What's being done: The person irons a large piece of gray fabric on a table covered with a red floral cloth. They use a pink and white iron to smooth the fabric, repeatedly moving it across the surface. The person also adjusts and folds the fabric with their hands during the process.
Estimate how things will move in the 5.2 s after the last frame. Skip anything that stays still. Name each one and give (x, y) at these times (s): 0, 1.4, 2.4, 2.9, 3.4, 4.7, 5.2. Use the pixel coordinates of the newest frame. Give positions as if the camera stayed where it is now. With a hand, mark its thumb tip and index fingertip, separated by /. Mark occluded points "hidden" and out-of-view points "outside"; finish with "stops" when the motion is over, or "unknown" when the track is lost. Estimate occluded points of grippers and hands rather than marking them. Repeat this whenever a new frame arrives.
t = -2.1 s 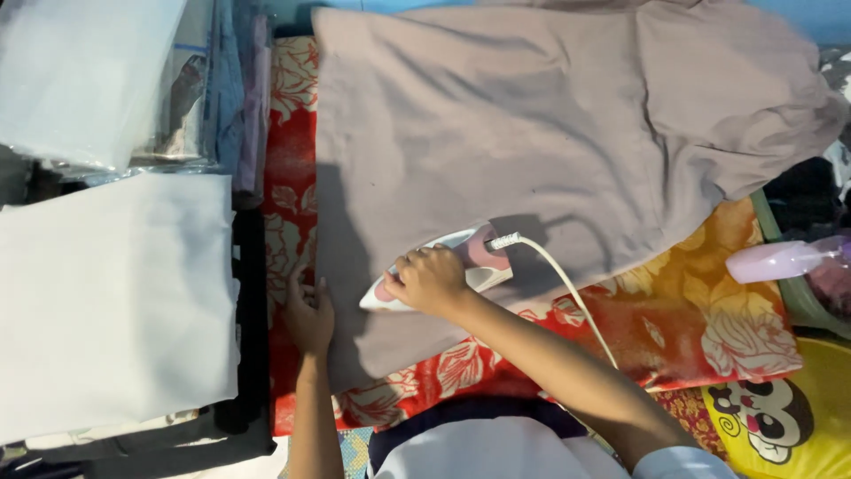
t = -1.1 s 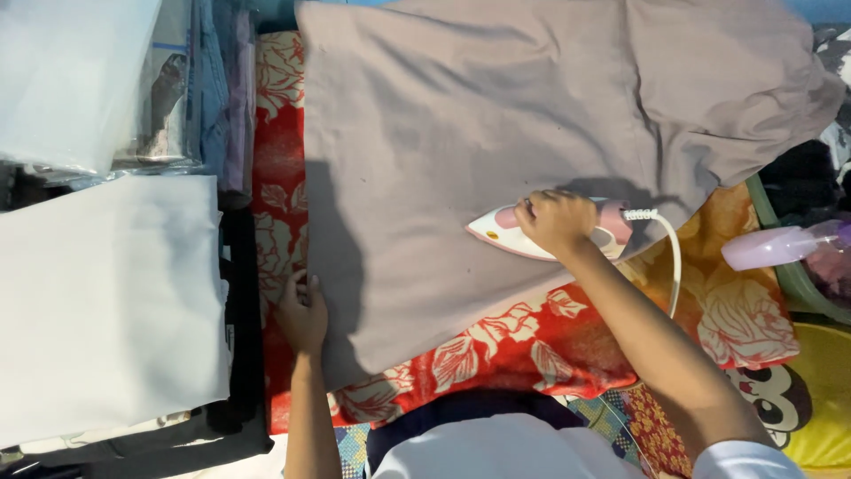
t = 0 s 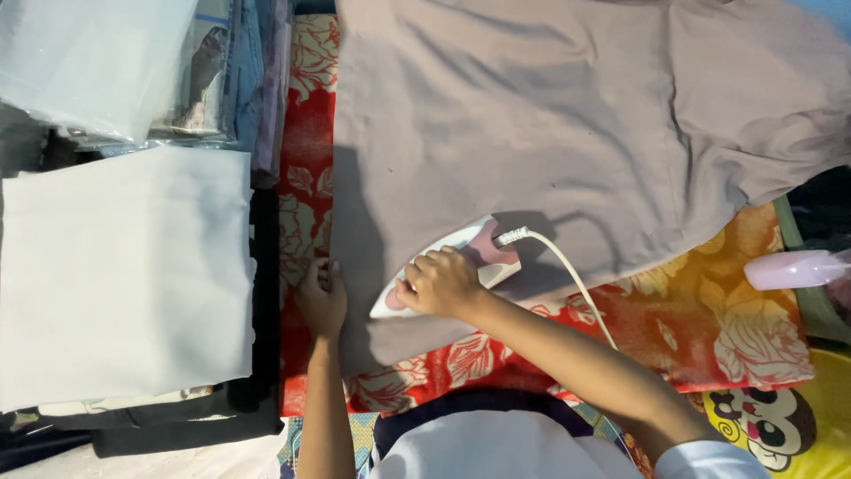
pink and white iron: (449, 270) (527, 241) (580, 192) (529, 203) (437, 216) (421, 206) (437, 207)
left hand: (334, 266)/(330, 264) (337, 273)/(331, 268) (348, 230)/(334, 229) (342, 254)/(330, 233) (400, 274)/(355, 255) (387, 276)/(342, 257) (385, 276)/(344, 254)
right hand: (400, 277)/(417, 276) (489, 235)/(507, 236) (556, 163)/(567, 173) (507, 175)/(518, 186) (394, 228)/(418, 208) (365, 204)/(377, 187) (384, 204)/(396, 188)

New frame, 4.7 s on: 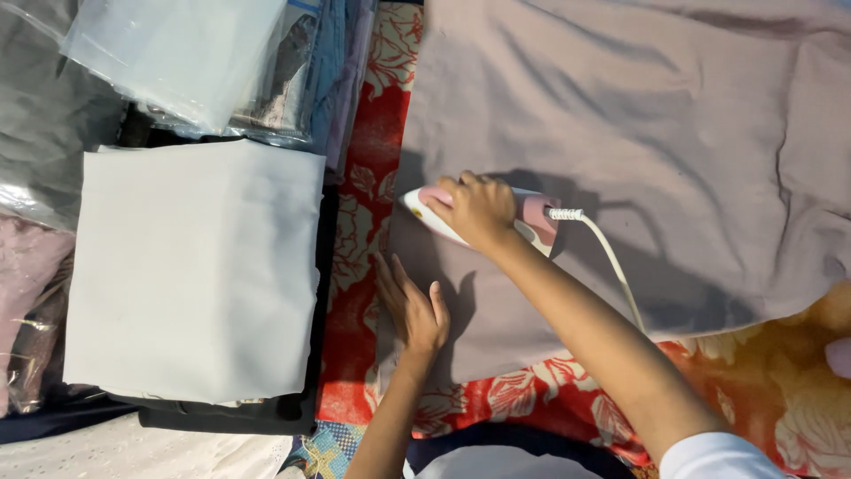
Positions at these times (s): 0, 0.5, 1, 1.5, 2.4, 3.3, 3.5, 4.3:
pink and white iron: (484, 217) (500, 220) (597, 242) (659, 259) (558, 199) (500, 197) (570, 206) (672, 260)
left hand: (437, 284)/(394, 257) (435, 283)/(396, 255) (453, 273)/(419, 246) (488, 273)/(454, 229) (490, 274)/(445, 226) (487, 275)/(436, 228) stops
right hand: (426, 207)/(440, 191) (445, 210)/(459, 193) (543, 228)/(555, 209) (612, 237)/(628, 220) (507, 174)/(524, 162) (447, 181)/(464, 169) (521, 183)/(537, 169) (621, 236)/(645, 225)

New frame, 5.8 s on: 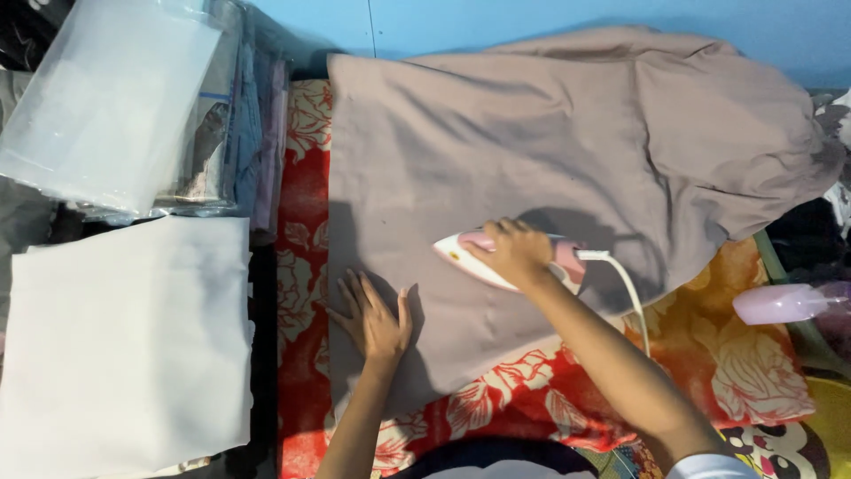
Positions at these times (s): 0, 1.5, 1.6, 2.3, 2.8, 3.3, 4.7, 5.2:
pink and white iron: (513, 261) (513, 257) (483, 251) (406, 242) (419, 242) (573, 258) (540, 302) (710, 377)
left hand: (405, 295)/(362, 275) (381, 300)/(335, 282) (380, 300)/(333, 281) (377, 301)/(325, 283) (378, 302)/(338, 279) (376, 301)/(340, 280) (364, 302)/(327, 299) (360, 307)/(351, 306)
right hand: (467, 247)/(495, 238) (468, 234)/(497, 230) (434, 230)/(462, 223) (357, 235)/(382, 222) (370, 226)/(396, 215) (530, 225)/(560, 221) (486, 295)/(520, 291) (736, 309)/(747, 337)

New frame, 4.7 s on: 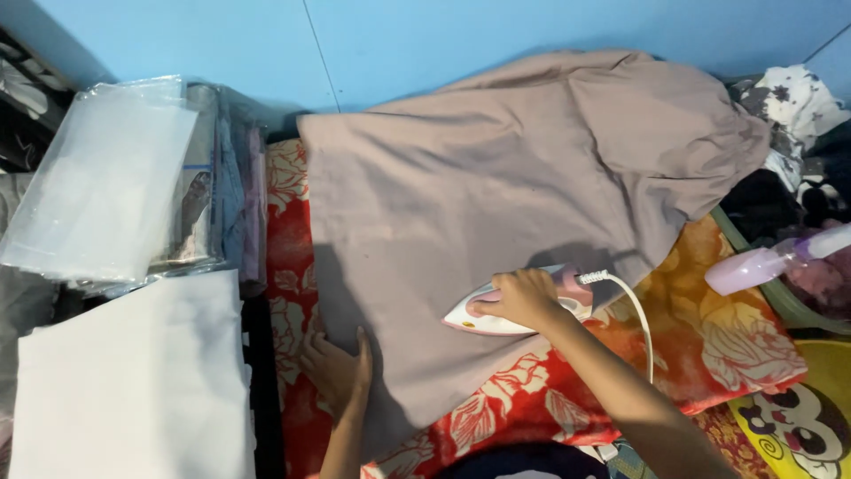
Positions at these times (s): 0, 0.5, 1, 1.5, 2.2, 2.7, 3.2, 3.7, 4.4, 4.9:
pink and white iron: (523, 302) (702, 349) (726, 324) (726, 324) (726, 324) (726, 324) (722, 317) (508, 301) (377, 321) (373, 292)
large gray fabric: (500, 226) (500, 226) (500, 226) (509, 233) (506, 242) stops
left hand: (358, 331)/(322, 335) (357, 338)/(348, 338) (345, 351)/(331, 349) (326, 432)/(313, 427) (460, 304)/(435, 272) (417, 305)/(381, 281) (406, 325)/(366, 305) (368, 363)/(325, 354) (363, 376)/(324, 367) (370, 379)/(347, 372)
right hand: (471, 305)/(505, 296) (712, 278)/(732, 304) (626, 285)/(626, 257) (664, 321)/(644, 320) (488, 306)/(478, 284) (560, 245)/(568, 213) (732, 317)/(765, 288) (530, 299)/(506, 255) (389, 308)/(372, 290) (392, 276)/(384, 260)

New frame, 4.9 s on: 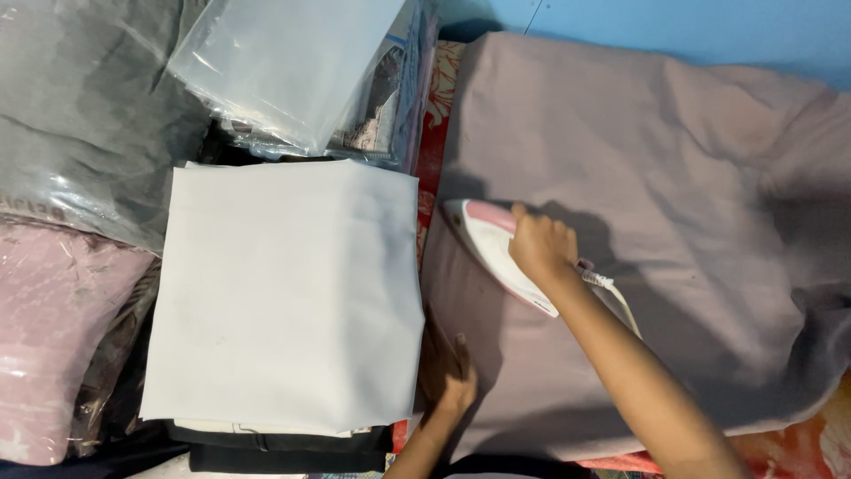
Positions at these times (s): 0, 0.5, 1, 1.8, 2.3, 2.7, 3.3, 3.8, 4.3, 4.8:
pink and white iron: (509, 253) (493, 273) (479, 256) (469, 295) (508, 287) (497, 280) (519, 287) (534, 268) (547, 263) (554, 285)
left hand: (460, 335)/(427, 317) (445, 340)/(417, 316) (427, 345)/(406, 314) (430, 329)/(410, 300) (452, 265)/(444, 237) (452, 263)/(437, 236) (465, 273)/(457, 244) stops
right hand: (526, 243)/(517, 223) (483, 254)/(498, 221) (468, 229)/(484, 188) (458, 273)/(455, 225) (498, 263)/(505, 222) (486, 251)/(502, 212) (515, 256)/(518, 217) (531, 237)/(536, 200) (547, 230)/(553, 197) (555, 251)/(562, 217)

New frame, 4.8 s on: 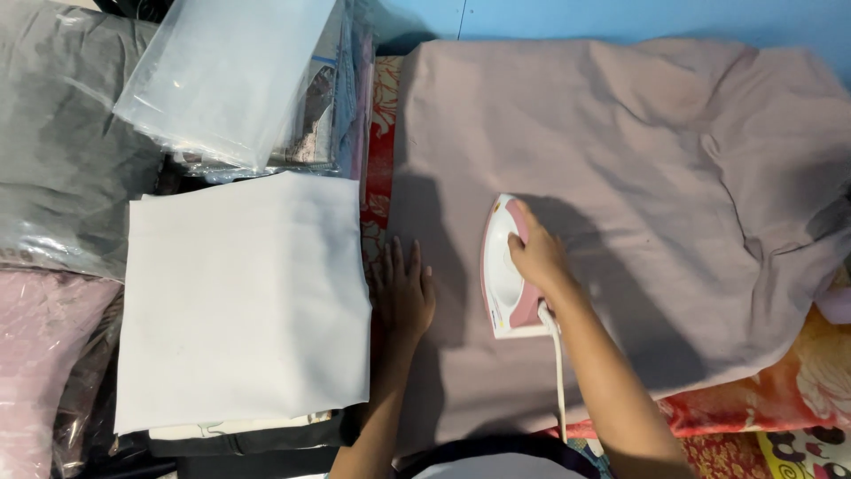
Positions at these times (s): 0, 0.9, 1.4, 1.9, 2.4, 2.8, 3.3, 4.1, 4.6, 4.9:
pink and white iron: (513, 270) (544, 270) (558, 259) (584, 295) (623, 318) (611, 266) (633, 286) (642, 268) (653, 300) (642, 261)
left hand: (428, 269)/(416, 243) (477, 287)/(457, 250) (483, 288)/(457, 247) (487, 285)/(459, 246) stops
right hand: (513, 237)/(517, 204) (542, 235)/(549, 204) (557, 225)/(561, 193) (583, 266)/(584, 229) (614, 290)/(614, 250) (608, 239)/(611, 203) (631, 254)/(620, 224) (642, 236)/(636, 207) (652, 268)/(645, 236) (644, 228)/(638, 199)

